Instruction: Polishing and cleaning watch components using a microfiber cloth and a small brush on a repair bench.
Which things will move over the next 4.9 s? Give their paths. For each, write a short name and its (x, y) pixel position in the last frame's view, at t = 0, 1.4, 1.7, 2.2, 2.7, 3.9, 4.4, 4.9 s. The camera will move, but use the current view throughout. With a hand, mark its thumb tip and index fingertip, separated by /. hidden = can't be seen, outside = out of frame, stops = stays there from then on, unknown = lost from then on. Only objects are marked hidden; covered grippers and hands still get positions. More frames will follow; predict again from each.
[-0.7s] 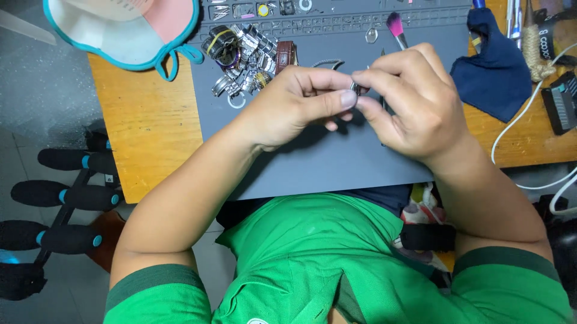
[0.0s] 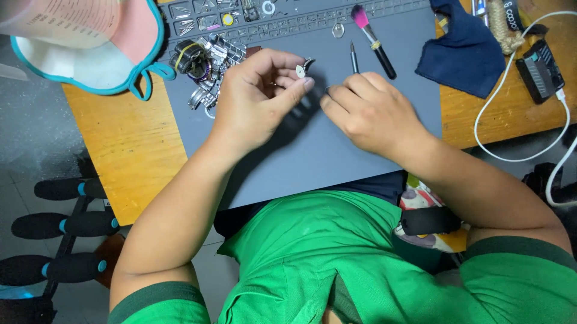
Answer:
small watch movement with white dial: (300, 71) (270, 34) (276, 40) (280, 47) (279, 46) hidden (285, 60) (290, 68)
pink-bristled brush with black handle: (375, 43) (318, 60) (319, 65) (335, 53) (330, 60) (309, 66) (395, 39) (396, 50)
left hand: (310, 85)/(301, 66) (267, 43)/(278, 37) (277, 50)/(283, 42) (284, 58)/(287, 44) (282, 59)/(289, 48) (275, 73)/(282, 48) (294, 63)/(282, 61) (299, 76)/(293, 61)
right hand: (333, 102)/(328, 98) (321, 68)/(311, 53) (320, 74)/(310, 63) (340, 51)/(325, 48) (337, 69)/(321, 56) (318, 80)/(305, 67) (390, 54)/(393, 25) (327, 98)/(332, 80)

